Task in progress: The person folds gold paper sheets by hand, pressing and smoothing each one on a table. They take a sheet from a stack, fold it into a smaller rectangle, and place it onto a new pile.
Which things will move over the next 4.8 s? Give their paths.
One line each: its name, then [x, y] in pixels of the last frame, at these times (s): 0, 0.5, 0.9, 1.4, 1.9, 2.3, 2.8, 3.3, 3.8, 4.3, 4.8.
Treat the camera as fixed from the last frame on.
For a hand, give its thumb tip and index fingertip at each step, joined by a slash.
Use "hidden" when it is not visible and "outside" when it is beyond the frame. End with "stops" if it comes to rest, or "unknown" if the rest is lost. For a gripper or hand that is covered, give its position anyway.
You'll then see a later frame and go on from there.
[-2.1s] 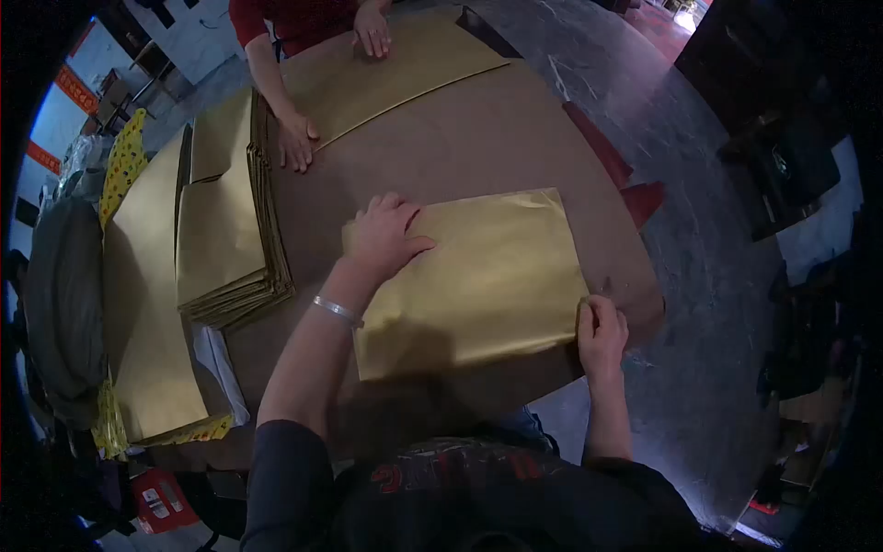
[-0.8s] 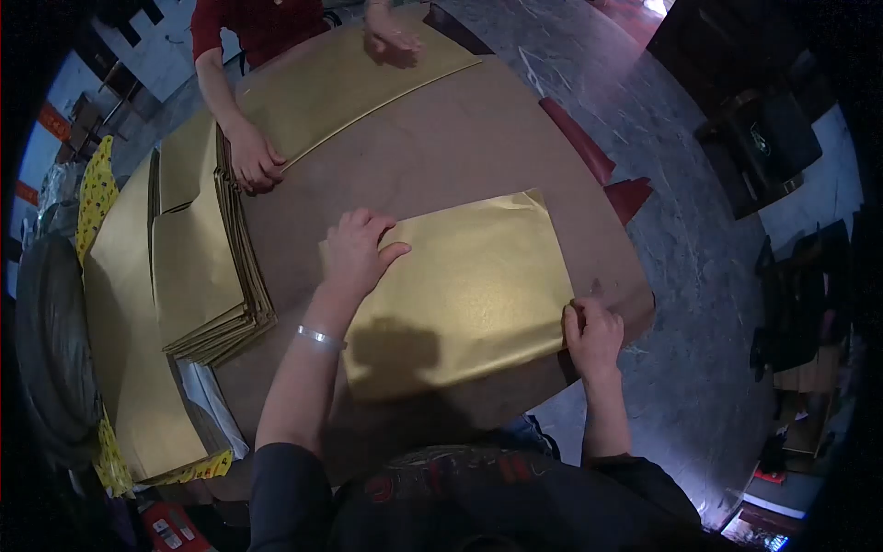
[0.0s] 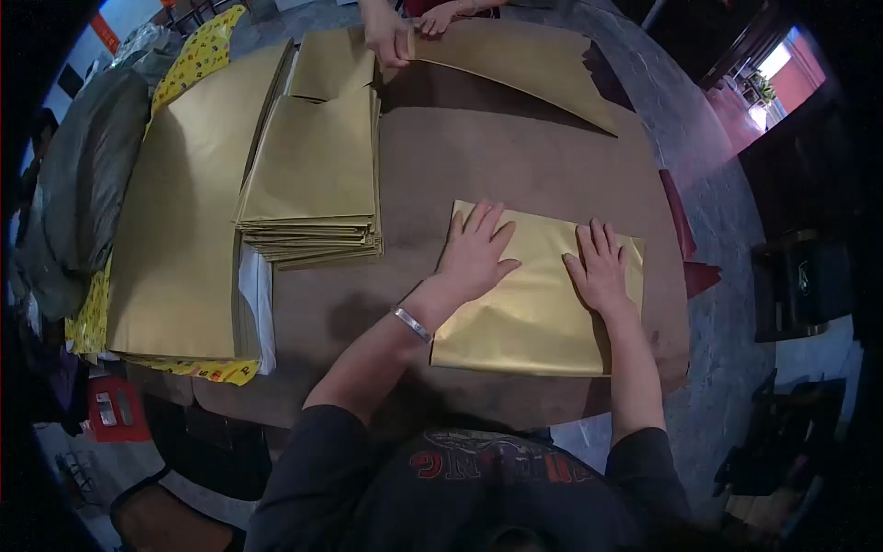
gold paper sheet: [535, 293] [536, 289] [539, 289] [545, 295] [547, 296] [546, 297] [545, 297] [546, 299] [554, 307] stops
left hand: [513, 263]/[508, 224] [458, 231]/[451, 232] [462, 227]/[451, 219] [458, 223]/[453, 222] [454, 220]/[448, 222] [454, 219]/[447, 222] [449, 218]/[443, 218] [528, 264]/[517, 222] [518, 261]/[506, 216] stops
right hand: [567, 258]/[582, 228] [571, 259]/[585, 231] [581, 264]/[595, 233] [581, 269]/[598, 239] [579, 268]/[597, 238] [579, 267]/[595, 236] [577, 266]/[594, 235] [577, 266]/[594, 236] [555, 287]/[568, 250] [605, 276]/[628, 248] [604, 278]/[626, 249]

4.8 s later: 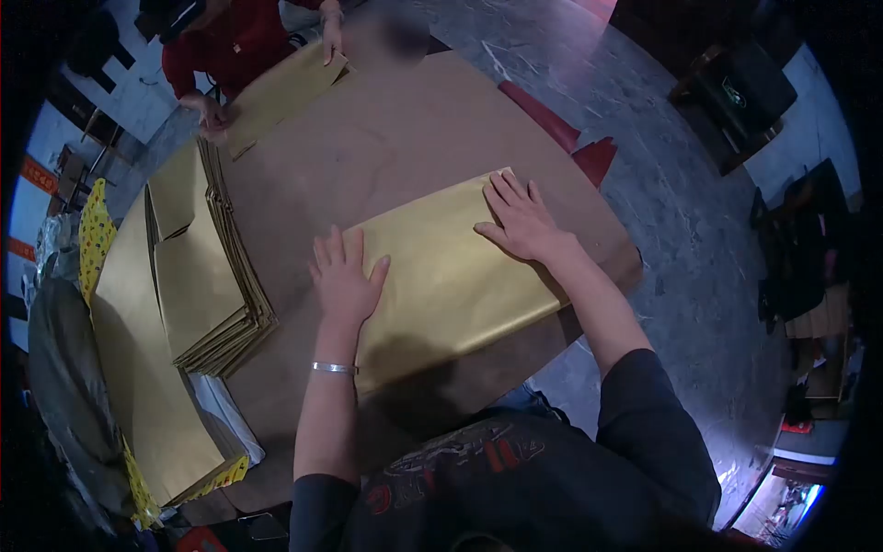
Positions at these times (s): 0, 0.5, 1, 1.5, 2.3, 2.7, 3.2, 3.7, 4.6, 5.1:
gold paper sheet: [446, 279] [445, 278] [446, 276] [441, 279] [424, 286] [432, 280] [447, 282] [448, 283] [438, 283] [435, 288]
left hand: [384, 262]/[354, 230] [383, 261]/[353, 231] [384, 260]/[352, 230] [385, 260]/[353, 231] [399, 386]/[401, 343] [403, 274]/[380, 238] [379, 263]/[363, 231] stops
right hand: [480, 227]/[491, 185] [478, 228]/[488, 186] [481, 246]/[487, 202] [438, 244]/[432, 209] unknown

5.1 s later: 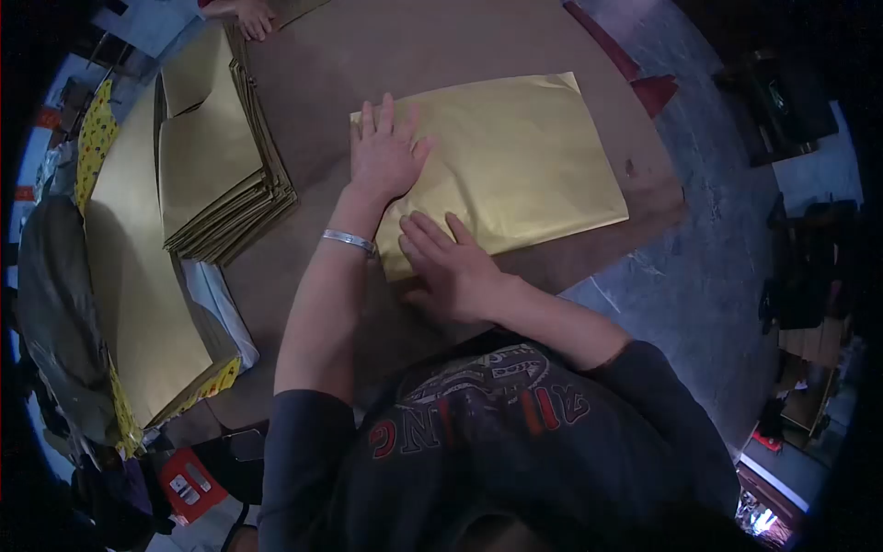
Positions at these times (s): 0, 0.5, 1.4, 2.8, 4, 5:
gold paper sheet: [486, 174] [492, 172] [493, 167] [489, 168] [494, 175] [452, 125]
left hand: [428, 141]/[410, 105] [428, 140]/[411, 105] [459, 234]/[443, 186] [378, 129]/[356, 110] [378, 133]/[379, 123] [514, 248]/[525, 226]
right hand: [407, 300]/[396, 245] [530, 184]/[546, 139] [562, 105]/[579, 82] [544, 90]/[555, 66] [527, 98]/[518, 62] [545, 215]/[525, 187]

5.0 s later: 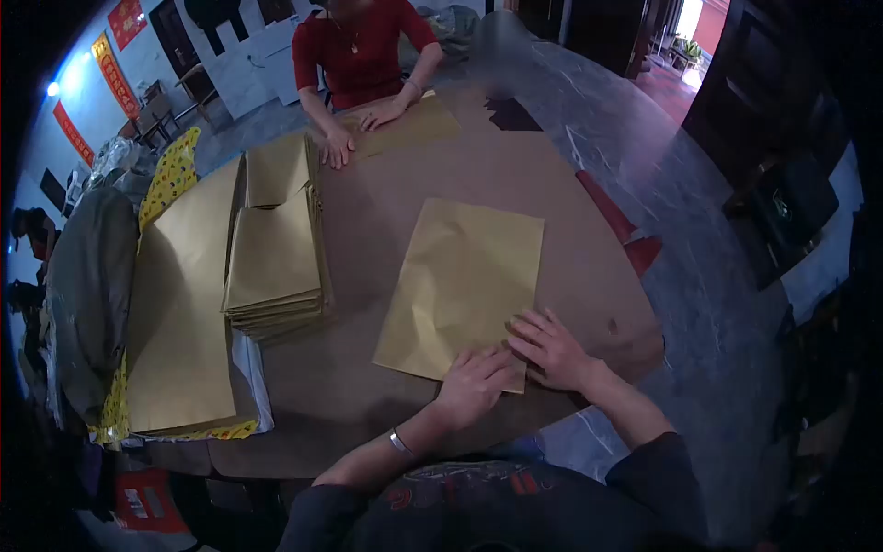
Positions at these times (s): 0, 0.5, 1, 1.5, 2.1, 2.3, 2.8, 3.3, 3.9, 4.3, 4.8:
gold paper sheet: [466, 290] [482, 296] [487, 323] [494, 344] [496, 342] [495, 343] [491, 348] [492, 348] [490, 345] stops
left hand: [499, 388]/[510, 372] [394, 355]/[407, 336] [413, 411]/[430, 394] [422, 420]/[442, 361] [450, 366]/[454, 321] [451, 367]/[455, 322] [475, 326]/[475, 288] [510, 332]/[511, 292] [443, 279]/[434, 245] [441, 460]/[452, 416] [418, 382]/[434, 346]
right hand: [529, 364]/[513, 343] [547, 359]/[531, 343] [562, 375]/[547, 353] [560, 376]/[542, 356] [560, 378]/[544, 349] [560, 380]/[540, 355] [557, 377]/[537, 353] [557, 381]/[537, 349] [551, 382]/[529, 356] [554, 381]/[529, 355] [550, 374]/[530, 351]

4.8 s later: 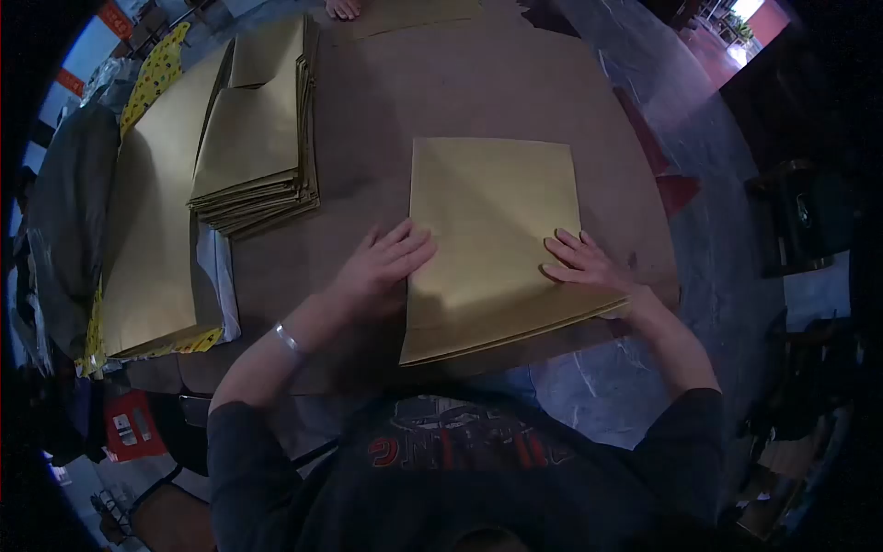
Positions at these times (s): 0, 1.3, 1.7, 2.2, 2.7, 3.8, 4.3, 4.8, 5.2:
gold paper sheet: [497, 246] [502, 200] [502, 201] [495, 288] [500, 233] [493, 219] [494, 214] [496, 218] [502, 219]
left hand: [406, 288]/[431, 245] [412, 259]/[409, 250] [408, 243]/[402, 234] [405, 308]/[416, 305] [406, 286]/[408, 273] [419, 251]/[422, 239] [459, 231]/[459, 213] [500, 217]/[500, 181] [491, 207]/[495, 173]
right hand: [563, 301]/[543, 269] [571, 253]/[575, 250] [577, 252]/[581, 253] [569, 315]/[569, 297] [580, 277]/[579, 268] [573, 244]/[577, 243] [573, 244]/[576, 242] [572, 244]/[577, 244] [489, 210]/[509, 177]

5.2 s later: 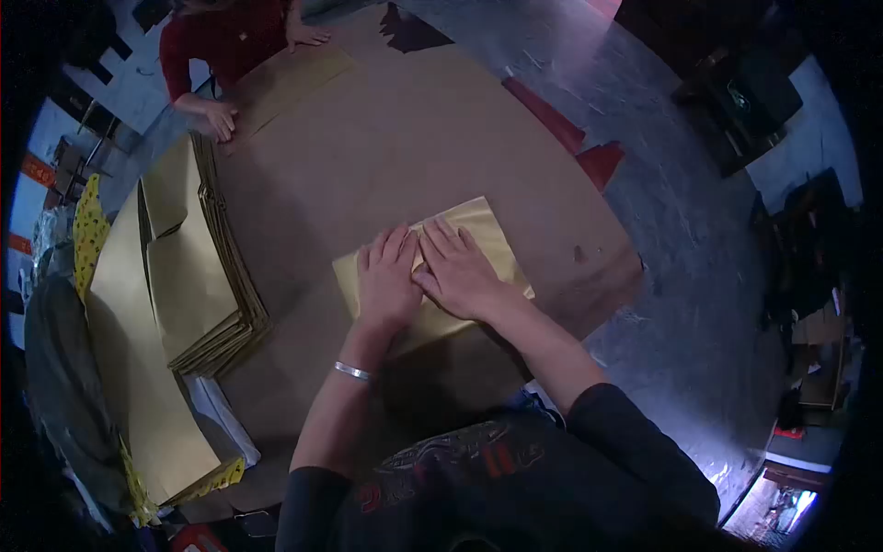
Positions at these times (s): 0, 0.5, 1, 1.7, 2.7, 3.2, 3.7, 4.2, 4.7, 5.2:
gold paper sheet: [433, 276] [421, 283] [430, 284] [425, 282] [424, 287] [425, 284] [423, 281] [351, 260] [150, 295] [169, 303]
left hand: [419, 268]/[410, 234] [386, 281]/[361, 244] [384, 281]/[363, 244] [416, 281]/[392, 245] [386, 334]/[359, 301] [368, 271]/[348, 246] [355, 267]/[343, 255] [268, 269]/[279, 264] [193, 318]/[188, 309] [217, 322]/[210, 315]
right hand: [416, 275]/[425, 231] [437, 261]/[453, 211] [460, 290]/[476, 245] [441, 253]/[458, 203] [433, 303]/[438, 256] [462, 288]/[472, 242] unknown

